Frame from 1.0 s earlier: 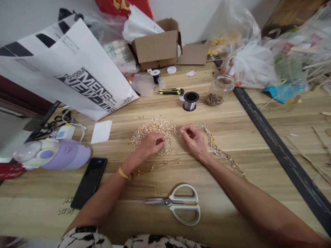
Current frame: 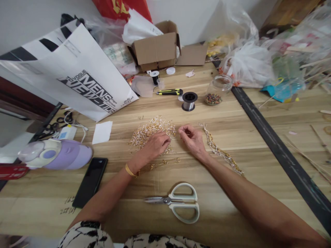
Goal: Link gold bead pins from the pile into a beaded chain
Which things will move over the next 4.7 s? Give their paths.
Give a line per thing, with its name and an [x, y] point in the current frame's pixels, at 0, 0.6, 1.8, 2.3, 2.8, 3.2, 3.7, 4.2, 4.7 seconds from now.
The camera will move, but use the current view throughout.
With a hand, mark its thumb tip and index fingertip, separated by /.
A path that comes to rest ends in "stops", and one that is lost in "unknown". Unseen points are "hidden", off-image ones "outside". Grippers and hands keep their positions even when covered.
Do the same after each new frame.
gold bead pin: [170, 141] [163, 142] [166, 147] stops
left hand: [170, 141]/[170, 145] [164, 145]/[164, 144] [167, 149]/[166, 147] [167, 149]/[166, 147] [168, 149]/[166, 146] [169, 149]/[166, 146] [169, 149]/[167, 145] [167, 147]/[166, 144] [167, 146]/[165, 144]
right hand: [179, 131]/[179, 133] [175, 140]/[174, 141] [170, 148]/[167, 148] stops

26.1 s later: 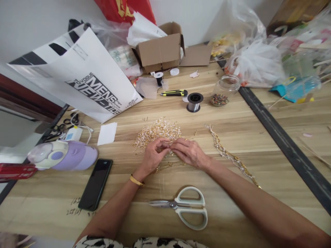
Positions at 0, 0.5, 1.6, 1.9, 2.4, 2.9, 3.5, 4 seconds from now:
right hand: [174, 151]/[169, 149] [186, 143]/[180, 140] [172, 149]/[169, 150] [173, 149]/[169, 147] [175, 148]/[171, 148] [173, 149]/[171, 150] stops

